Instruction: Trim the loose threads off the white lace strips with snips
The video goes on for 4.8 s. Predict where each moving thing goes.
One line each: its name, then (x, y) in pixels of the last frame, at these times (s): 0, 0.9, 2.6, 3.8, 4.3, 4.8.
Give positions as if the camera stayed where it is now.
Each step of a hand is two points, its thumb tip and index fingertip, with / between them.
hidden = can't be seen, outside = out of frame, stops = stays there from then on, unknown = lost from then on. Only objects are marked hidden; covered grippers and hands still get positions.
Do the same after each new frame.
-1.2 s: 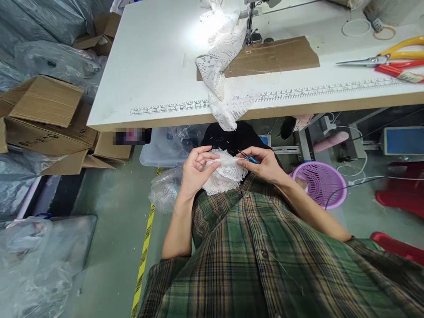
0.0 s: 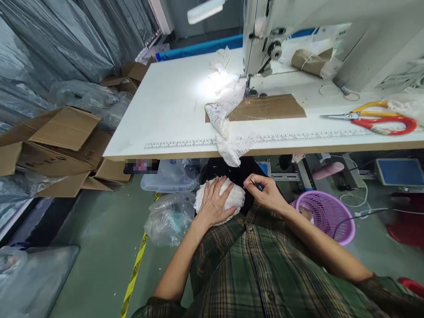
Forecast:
round bundle of white lace: (221, 199) (224, 197) (160, 125) (154, 122) stops
long white lace strip: (223, 108) (223, 108) (223, 108) (225, 129) (224, 114) (224, 114)
small bunch of white lace pieces: hidden hidden hidden (237, 172) (222, 180) (222, 180)
left hand: (234, 208)/(234, 186) (220, 198)/(212, 196) (146, 113)/(143, 110) (230, 192)/(219, 198) (163, 175)/(160, 171) (147, 147)/(151, 153)
right hand: (244, 183)/(251, 193) (248, 179)/(249, 184) (242, 188)/(242, 194) unknown

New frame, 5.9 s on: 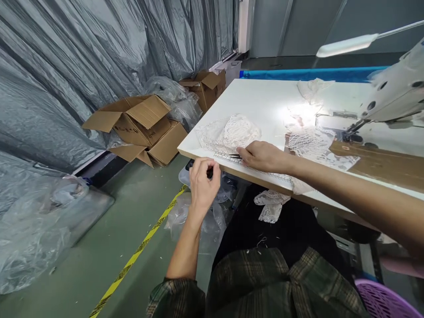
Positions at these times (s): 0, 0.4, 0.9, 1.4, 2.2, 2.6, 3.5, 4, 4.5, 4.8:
blue thread snips: (238, 156) (228, 157) (269, 135) (374, 166) (408, 224) (345, 191) (234, 137) (233, 136) (258, 165) (272, 181)
left hand: (219, 166)/(220, 166) (231, 169)/(228, 159) (237, 138)/(220, 126) (228, 122)/(228, 121) (228, 136)/(226, 131) (225, 142)/(226, 145) (226, 139)/(227, 142) (225, 139)/(225, 143) (231, 193)/(237, 207) (267, 213)/(262, 213)
right hand: (236, 150)/(247, 166) (227, 151)/(238, 159) (255, 135)/(262, 153) (353, 165)/(347, 176) (382, 216)/(374, 222) (321, 186)/(316, 199) (233, 133)/(239, 149) (230, 132)/(237, 149) (344, 205)/(369, 226) (307, 220)/(310, 224)

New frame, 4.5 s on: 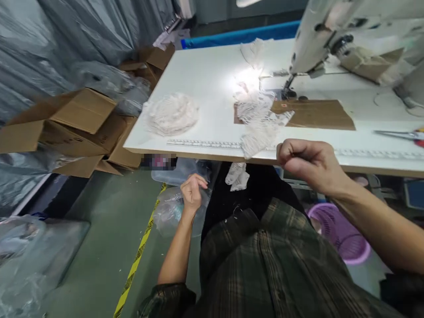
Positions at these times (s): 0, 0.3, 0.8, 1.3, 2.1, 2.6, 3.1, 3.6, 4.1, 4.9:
blue thread snips: (215, 144) (232, 156) (256, 172) (277, 190) (266, 201) (265, 203) (244, 196) (240, 196) (265, 177) (279, 228)
long white lace strip: (257, 113) (257, 113) (257, 113) (257, 113) (257, 113) (257, 113) (257, 113) (257, 113) (257, 113) (263, 124)
small bunch of white lace pieces: (238, 180) (238, 180) (241, 179) (248, 209) (246, 209) (243, 208) (234, 207) (233, 207) (240, 203) (251, 233)
left hand: (193, 179)/(206, 190) (236, 185)/(232, 187) (251, 197)/(243, 183) (235, 189)/(244, 191) (263, 228)/(265, 219) (248, 205)/(238, 200) (240, 202)/(238, 199) (240, 201)/(239, 201) (245, 200)/(244, 201) (263, 222)/(251, 218)
right hand: (273, 160)/(296, 170) (263, 180)/(268, 183) (246, 171)/(242, 168) (261, 194)/(259, 196) (249, 203)/(253, 217) (252, 208)/(253, 208) (245, 195)/(253, 209) (241, 197)/(247, 207) (248, 179)/(251, 170) (265, 232)/(263, 232)

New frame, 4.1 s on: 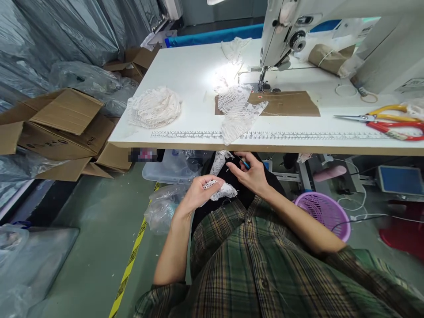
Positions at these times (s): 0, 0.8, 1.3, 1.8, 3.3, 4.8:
blue thread snips: (244, 163) (254, 206) (232, 183) (230, 183) (241, 183) (249, 206)
long white lace strip: (236, 105) (235, 112) (235, 111) (235, 111) (235, 112) (229, 122)
small bunch of white lace pieces: (222, 189) (231, 213) (219, 203) (221, 203) (232, 216) (227, 209)
left hand: (225, 184)/(226, 186) (238, 200)/(231, 199) (227, 190)/(228, 188) (230, 188)/(229, 188) (232, 207)/(231, 208) (234, 201)/(230, 201)
right hand: (228, 165)/(232, 159) (242, 210)/(241, 210) (230, 178)/(234, 195) (230, 182)/(238, 195) (230, 186)/(228, 189) (234, 211)/(233, 211)

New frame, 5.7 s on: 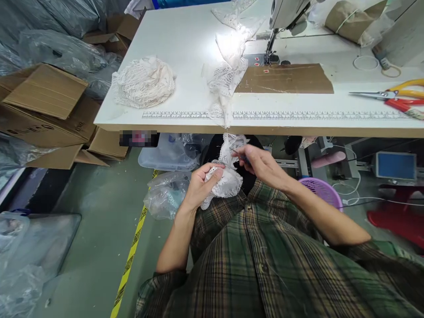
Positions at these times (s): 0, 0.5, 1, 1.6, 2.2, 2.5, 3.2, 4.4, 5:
blue thread snips: (238, 155) (225, 165) (225, 167) (235, 156) (248, 191) (238, 166) (229, 164) (278, 144) (252, 170)
long white lace strip: (227, 78) (228, 74) (228, 74) (228, 74) (223, 91) (225, 87) stops
small bunch of white lace pieces: (223, 184) (220, 184) (220, 184) (221, 183) (222, 190) (224, 183) (223, 184) (228, 186) (232, 182)
left hand: (225, 172)/(224, 169) (221, 170)/(223, 169) (223, 172)/(223, 175) (221, 168)/(222, 172) (229, 179)/(233, 176) (230, 172)/(228, 172) (227, 170)/(228, 172) (233, 186)/(229, 162) (236, 180)/(232, 178)
right hand: (243, 150)/(231, 161) (222, 162)/(226, 176) (226, 167)/(230, 178) (220, 154)/(221, 154) (230, 198)/(239, 207) (241, 166)/(237, 179) (229, 163)/(236, 176) (261, 148)/(260, 151) (238, 176)/(234, 177)

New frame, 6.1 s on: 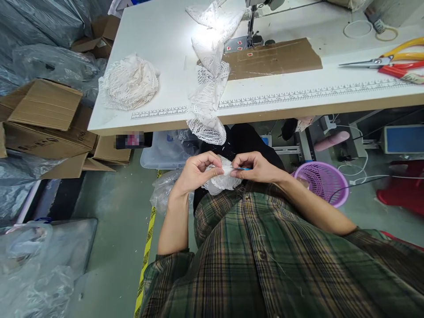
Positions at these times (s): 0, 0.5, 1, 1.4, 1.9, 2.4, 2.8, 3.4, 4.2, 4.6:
blue thread snips: (241, 169) (247, 163) (250, 162) (250, 165) (250, 161) (250, 157) (248, 164) (252, 168) (251, 169) (253, 158)
left hand: (227, 173)/(220, 171) (224, 169)/(220, 168) (228, 172)/(223, 162) (226, 170)/(221, 170) (228, 169)/(217, 156) (225, 168)/(220, 157) (226, 171)/(220, 173) (228, 171)/(224, 163) (230, 174)/(226, 175) (230, 165)/(223, 166)
right hand: (229, 179)/(236, 174) (233, 172)/(240, 168) (234, 167)/(241, 167) (236, 173)/(239, 171) (234, 165)/(244, 166) (234, 162)/(235, 159) (237, 167)/(238, 166) (239, 173)/(241, 173) (238, 176)/(242, 175) (239, 163)/(242, 161)

